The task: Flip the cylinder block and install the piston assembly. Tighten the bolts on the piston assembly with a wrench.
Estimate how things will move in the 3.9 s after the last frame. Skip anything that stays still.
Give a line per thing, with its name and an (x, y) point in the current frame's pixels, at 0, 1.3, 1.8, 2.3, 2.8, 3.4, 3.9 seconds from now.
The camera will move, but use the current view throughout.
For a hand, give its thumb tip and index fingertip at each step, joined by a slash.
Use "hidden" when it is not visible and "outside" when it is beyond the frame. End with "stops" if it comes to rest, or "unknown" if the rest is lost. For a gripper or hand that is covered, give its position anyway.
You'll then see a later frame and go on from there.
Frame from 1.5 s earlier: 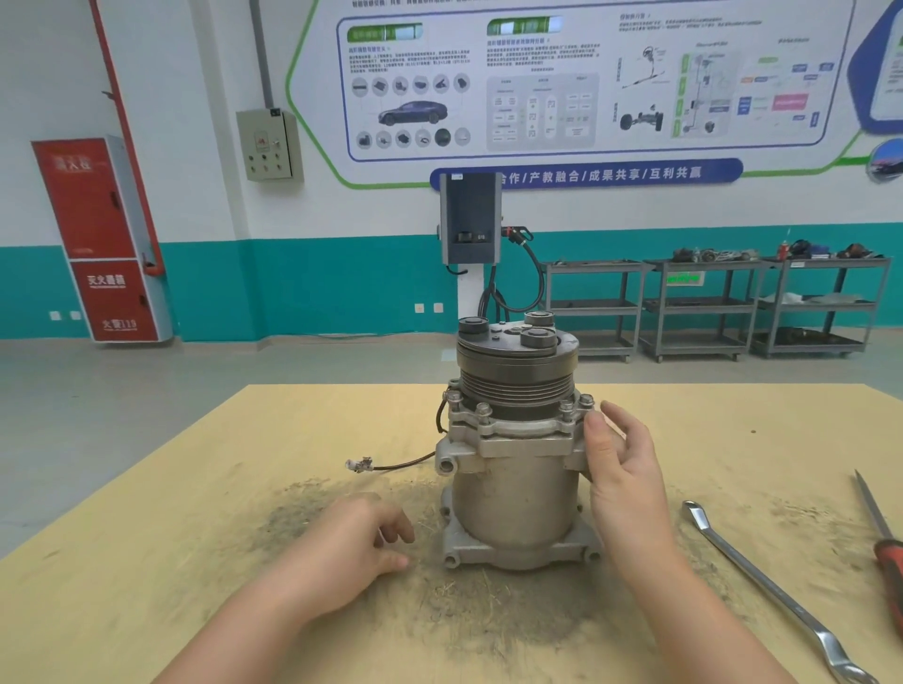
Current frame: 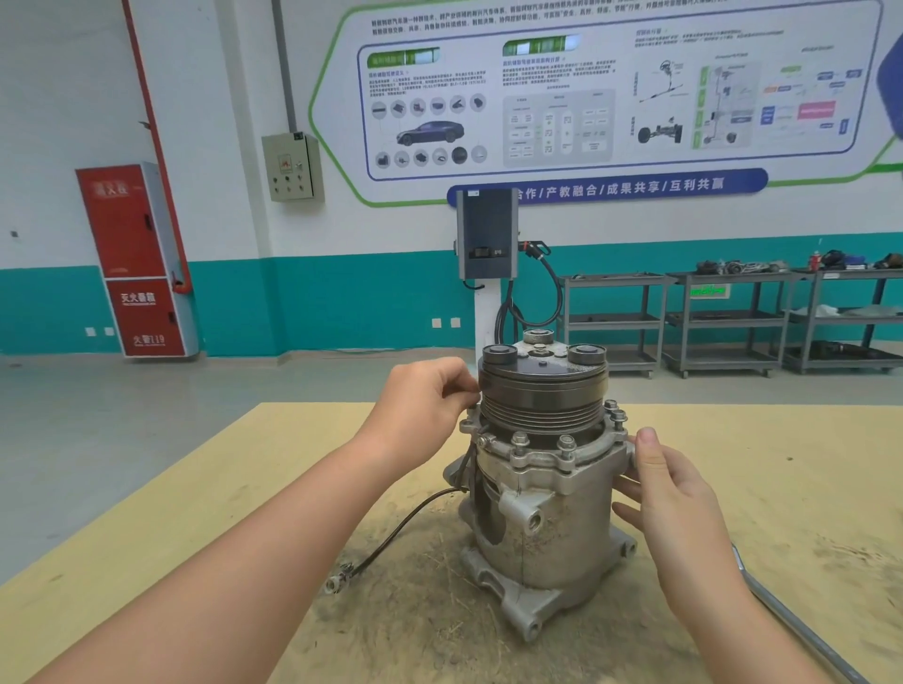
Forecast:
metal compressor cylinder block with black pulley: (543, 482) (524, 494) (521, 483) (521, 483) (521, 483) (521, 487) (505, 496)
silver offset ring wrench: (793, 623) (762, 586) (678, 462) (627, 452) (605, 468) (702, 413) (691, 419)
left hand: (473, 392)/(479, 400) (456, 479)/(419, 435) (586, 540)/(615, 526) (505, 492)/(576, 552) (538, 513)/(513, 560) (444, 460)/(429, 426) (418, 467)/(434, 495)
right hand: (647, 431)/(620, 436) (726, 539)/(753, 573) (702, 375)/(682, 372) (603, 404)/(590, 472) (591, 472)/(580, 415) (678, 380)/(679, 369) (677, 393)/(683, 381)

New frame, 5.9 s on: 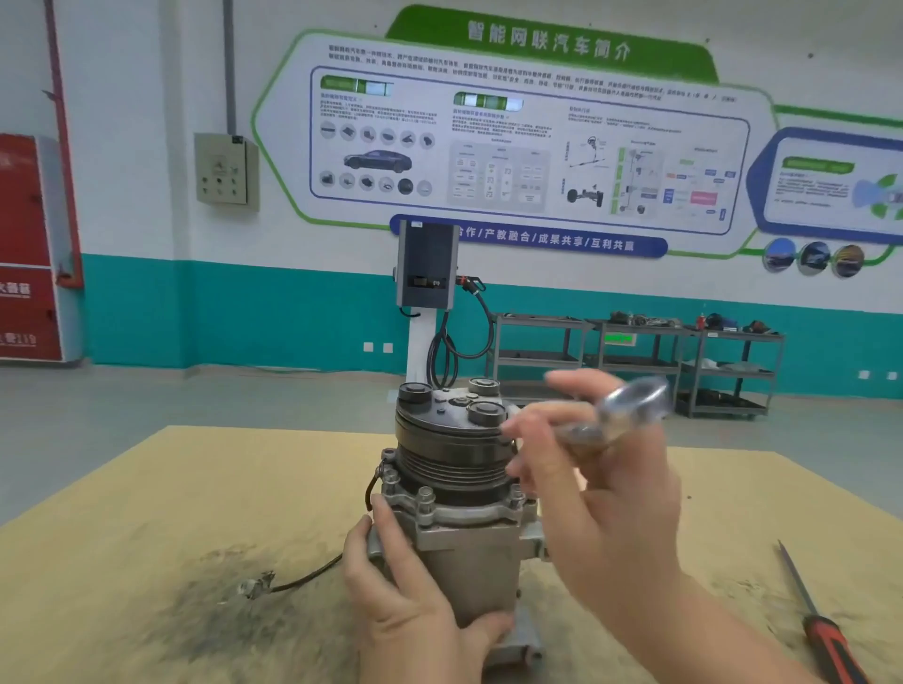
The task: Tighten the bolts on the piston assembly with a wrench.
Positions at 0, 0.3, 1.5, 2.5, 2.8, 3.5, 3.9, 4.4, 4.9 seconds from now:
metal compressor cylinder block with black pulley: (456, 525) (455, 499) (446, 502) (446, 503) (446, 501) (444, 503) (451, 514) (449, 512) (465, 532)
silver offset ring wrench: (576, 430) (605, 433) (639, 436) (505, 537) (623, 429) (503, 558) (640, 433) (615, 448) (634, 475)
left hand: outside/(389, 498) (509, 582)/(367, 463) (469, 564)/(426, 511) (443, 520)/(383, 475) (384, 494)/(377, 465) (369, 500)/(390, 489) (446, 510)/(351, 495) (437, 553)/(414, 462) (445, 590)/(427, 481)
right hand: (522, 430)/(528, 402) (591, 422)/(611, 401) (600, 415)/(599, 413) (499, 512)/(492, 492) (607, 422)/(613, 401) (490, 524)/(483, 519) (613, 414)/(619, 404) (604, 440)/(609, 426) (625, 467)/(628, 444)

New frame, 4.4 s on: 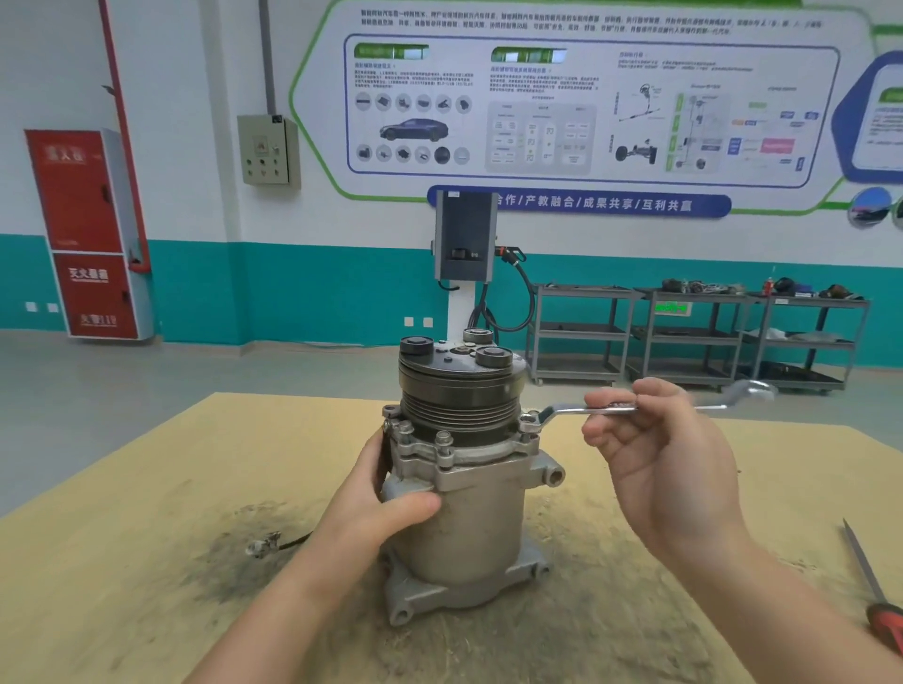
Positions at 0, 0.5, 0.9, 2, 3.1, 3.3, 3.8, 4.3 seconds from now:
metal compressor cylinder block with black pulley: (463, 474) (478, 493) (479, 503) (482, 477) stops
silver offset ring wrench: (642, 409) (663, 438) (550, 556) (671, 422) (661, 405) (650, 424) (532, 526) (711, 394)
left hand: (444, 512)/(427, 423) (449, 548)/(439, 441) (489, 555)/(419, 420) (464, 507)/(418, 486) (475, 512)/(428, 487) (473, 511)/(427, 486) (478, 510)/(430, 476) (476, 508)/(429, 484)
right hand: (631, 400)/(635, 384) (654, 429)/(657, 404) (508, 493)/(507, 487) (640, 408)/(668, 400) (639, 406)/(640, 375) (635, 421)/(643, 401) (502, 475)/(507, 478) (659, 379)/(684, 349)

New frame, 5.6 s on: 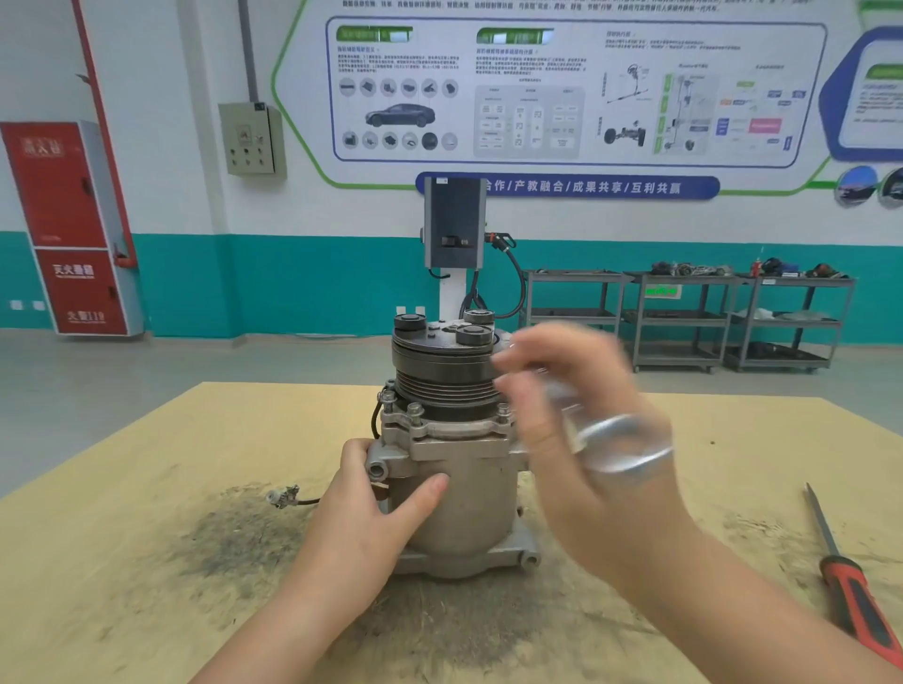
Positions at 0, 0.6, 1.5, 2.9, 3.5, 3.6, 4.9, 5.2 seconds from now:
silver offset ring wrench: (564, 399) (631, 403) (637, 391) (632, 409) (629, 375) (646, 363) (614, 372) (639, 399)
right hand: (514, 378)/(501, 346) (605, 393)/(619, 366) (614, 359)/(610, 367) (661, 367)/(636, 386) (571, 352)/(576, 338) (628, 353)/(645, 324) (611, 353)/(616, 342) (636, 353)/(631, 357)

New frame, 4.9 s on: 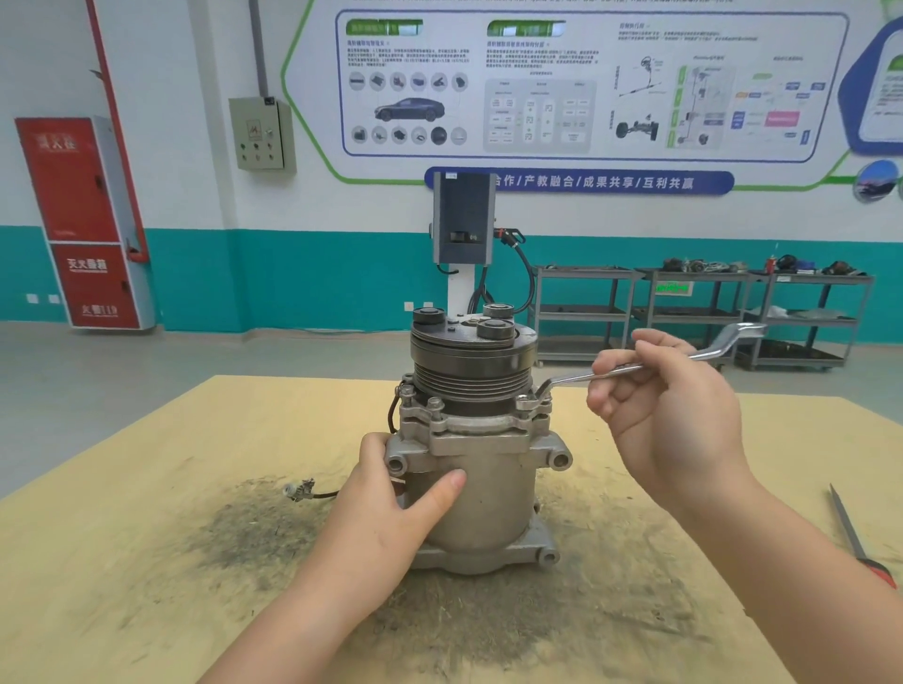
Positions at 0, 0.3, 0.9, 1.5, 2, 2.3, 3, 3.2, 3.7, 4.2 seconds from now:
silver offset ring wrench: (639, 367) (669, 394) (662, 359) (659, 421) (648, 365) (624, 378) (681, 348) (641, 368) (657, 426) (657, 360)
right hand: (635, 348)/(641, 336) (667, 346)/(662, 350) (649, 342)/(659, 330) (609, 385)/(590, 380) (640, 348)/(644, 333) (622, 360)/(623, 350) (655, 324)/(651, 317) (633, 353)/(635, 342) (613, 389)/(582, 388) (662, 334)/(649, 331)

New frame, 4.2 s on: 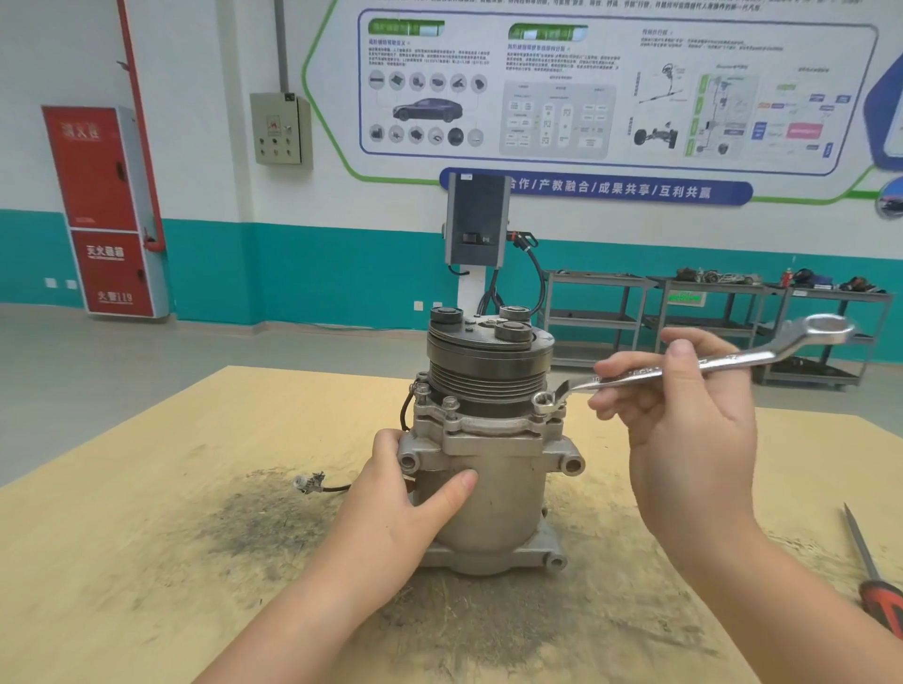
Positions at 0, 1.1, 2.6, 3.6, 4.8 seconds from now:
silver offset ring wrench: (677, 368) (697, 353) (639, 395) (653, 393) (650, 354)
left hand: (470, 466)/(432, 447) (473, 470)/(432, 443) (470, 457)/(423, 443) (443, 450)/(431, 455) (469, 473)/(421, 441)
right hand: (683, 342)/(670, 339) (665, 324)/(666, 324) (661, 372)/(641, 368) (644, 382)/(641, 376) (594, 329)/(588, 311)

